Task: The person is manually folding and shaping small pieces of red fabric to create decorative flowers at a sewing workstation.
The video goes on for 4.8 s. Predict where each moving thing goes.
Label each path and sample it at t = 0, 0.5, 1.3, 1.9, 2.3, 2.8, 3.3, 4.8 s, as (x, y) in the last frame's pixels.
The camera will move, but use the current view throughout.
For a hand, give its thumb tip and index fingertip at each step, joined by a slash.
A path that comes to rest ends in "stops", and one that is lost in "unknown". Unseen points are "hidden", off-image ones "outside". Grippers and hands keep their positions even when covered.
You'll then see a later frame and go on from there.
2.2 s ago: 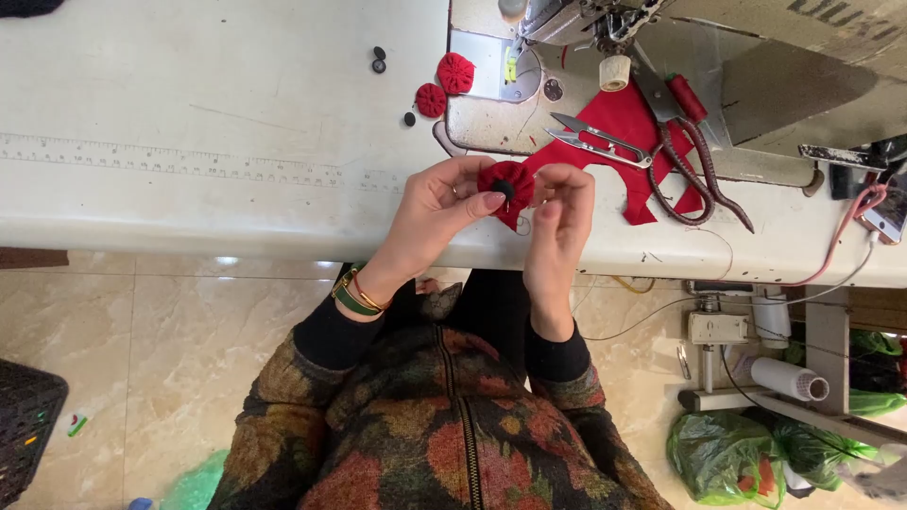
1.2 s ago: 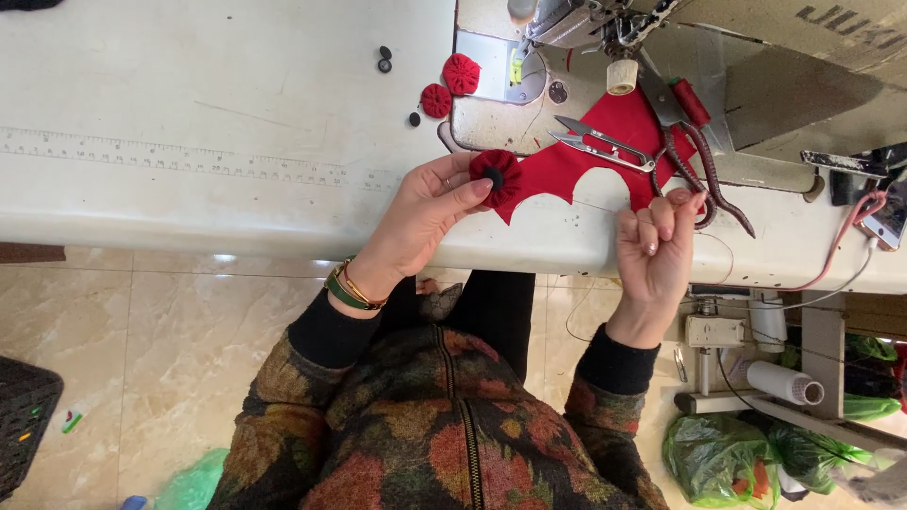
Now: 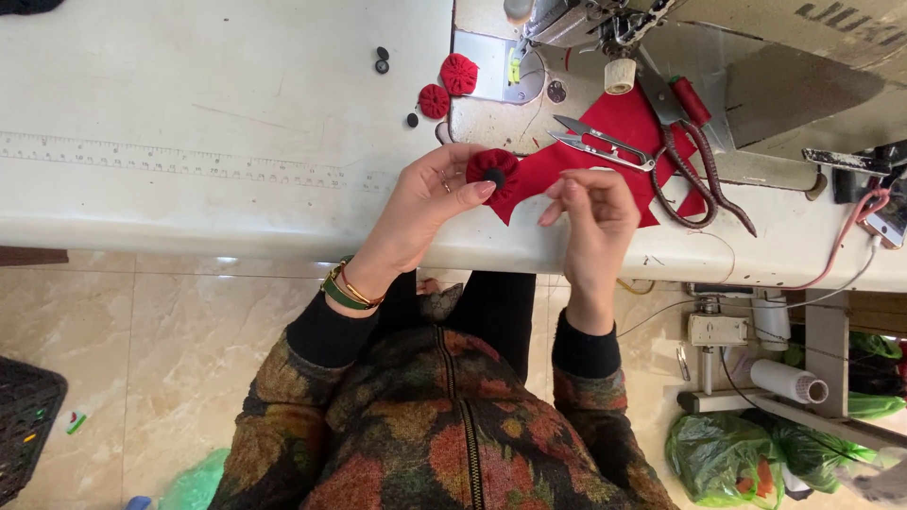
left hand: (492, 190)/(489, 151) (499, 186)/(489, 133) (502, 204)/(503, 168) (510, 201)/(510, 170) (508, 199)/(504, 179) (498, 190)/(498, 191) (498, 192)/(499, 195) (496, 212)/(498, 182)
right hand: (573, 180)/(570, 175) (518, 175)/(516, 169) (507, 188)/(517, 171) (506, 187)/(516, 172) (507, 188)/(513, 169) (516, 175)/(511, 161) (519, 170)/(507, 165) (493, 205)/(518, 186)

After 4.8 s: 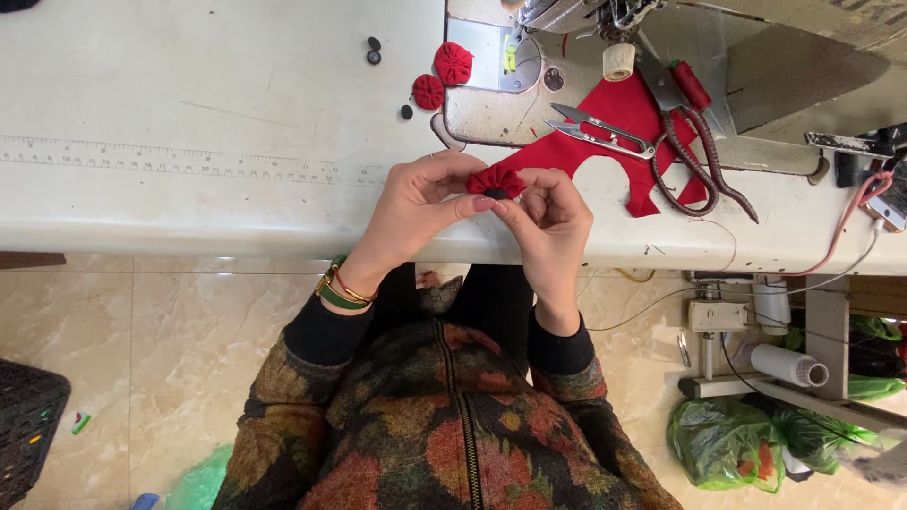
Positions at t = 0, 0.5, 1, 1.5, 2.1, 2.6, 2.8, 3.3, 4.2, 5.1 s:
left hand: (495, 204)/(496, 173) (486, 190)/(495, 176) (497, 187)/(500, 183) (500, 190)/(500, 188) (506, 187)/(503, 181) (479, 166)/(504, 176) (475, 162)/(500, 174) (471, 166)/(491, 167) (474, 159)/(483, 131) (484, 176)/(500, 151)
right hand: (492, 197)/(517, 177) (497, 196)/(550, 170) (523, 175)/(514, 161) (526, 172)/(515, 164) (496, 191)/(512, 173) (493, 200)/(505, 191) (487, 203)/(500, 196) (539, 197)/(534, 179) (503, 188)/(505, 177) (513, 183)/(507, 173)

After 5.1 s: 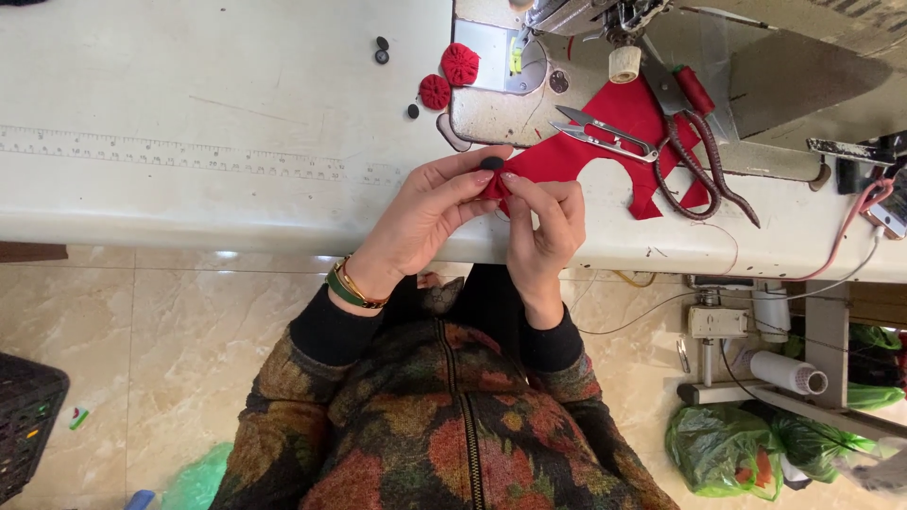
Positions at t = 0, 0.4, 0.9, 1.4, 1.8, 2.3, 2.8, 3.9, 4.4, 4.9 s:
red fabric flower with black button: (492, 177) (497, 176) (504, 185) (509, 192) (505, 179) (494, 166) (495, 170) (420, 107) (458, 130) (459, 132)
sewing needle with thread: hidden hidden hidden hidden hidden (502, 184) (507, 197) hidden (463, 148) (475, 147)
left hand: (489, 176)/(505, 152) (489, 171)/(508, 152) (491, 178)/(512, 165) (496, 185)/(517, 169) (496, 176)/(504, 154) (492, 169)/(491, 135) (493, 183)/(470, 131) (419, 127)/(396, 98) (447, 141)/(432, 108) (453, 137)/(439, 135)
right hand: (517, 184)/(512, 174) (521, 179)/(514, 173) (522, 184)/(521, 179) (517, 184)/(529, 180) (517, 177)/(535, 176) (496, 187)/(513, 165) (502, 205)/(505, 211) (624, 228)/(629, 223) (479, 159)/(473, 127) (486, 158)/(480, 123)

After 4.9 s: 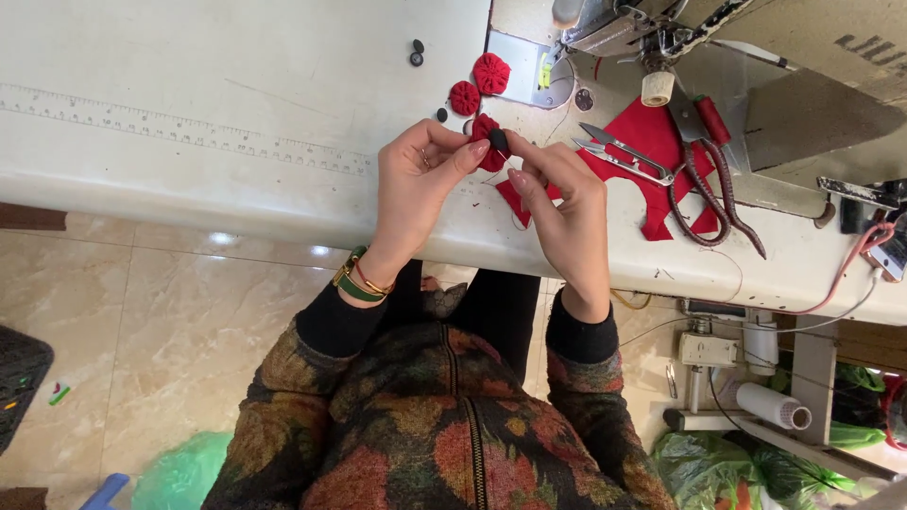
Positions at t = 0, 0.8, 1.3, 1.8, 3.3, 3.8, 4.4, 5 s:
red fabric flower with black button: (490, 142) (493, 144) (501, 152) (502, 155) (513, 158) (512, 159) (504, 161) (502, 165)
left hand: (485, 146)/(470, 143) (488, 151)/(478, 146) (493, 159)/(484, 151) (487, 155)/(481, 153) (500, 164)/(504, 147) (499, 163)/(509, 136) (504, 165)/(507, 141) (524, 184)/(513, 155)
right hand: (514, 169)/(513, 135) (517, 173)/(513, 136) (521, 171)/(526, 124) (517, 172)/(519, 138) (530, 173)/(534, 150) (516, 170)/(519, 150) (518, 170)/(516, 148) (518, 176)/(525, 169)

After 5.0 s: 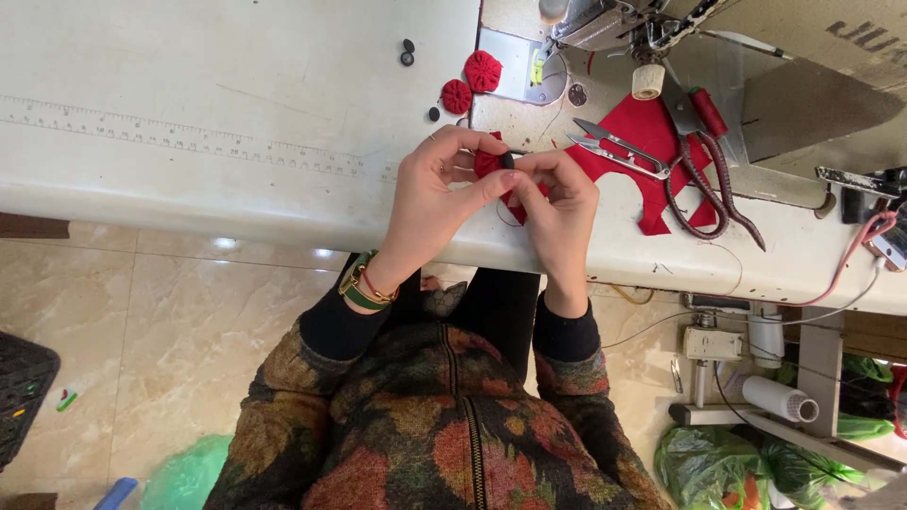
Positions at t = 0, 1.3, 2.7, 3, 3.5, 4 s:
red fabric flower with black button: (495, 160) (504, 177) (510, 191) (509, 187) (513, 176) (510, 175)
left hand: (515, 178)/(504, 149) (513, 191)/(513, 168) (520, 206)/(515, 194) (522, 195)/(521, 184) stops
right hand: (511, 171)/(518, 163) (516, 191)/(525, 159) (592, 198)/(600, 185) (543, 184)/(554, 158) (519, 194)/(530, 168) (524, 181)/(530, 158)

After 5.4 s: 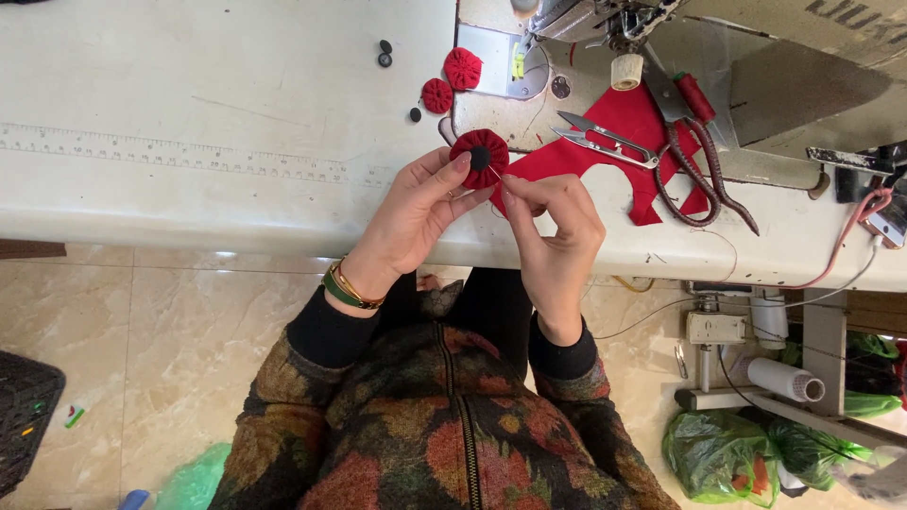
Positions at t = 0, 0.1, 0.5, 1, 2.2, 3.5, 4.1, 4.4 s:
left hand: (468, 156)/(478, 154) (465, 154)/(475, 153) (465, 157)/(472, 160) (465, 159)/(465, 165) (478, 168)/(485, 165) (467, 158)/(464, 141) (475, 164)/(470, 146) (482, 170)/(479, 154)
right hand: (507, 186)/(505, 178) (509, 185)/(504, 175) (516, 178)/(509, 172) (514, 176)/(504, 174) (520, 167)/(512, 168) (511, 176)/(506, 172) stops

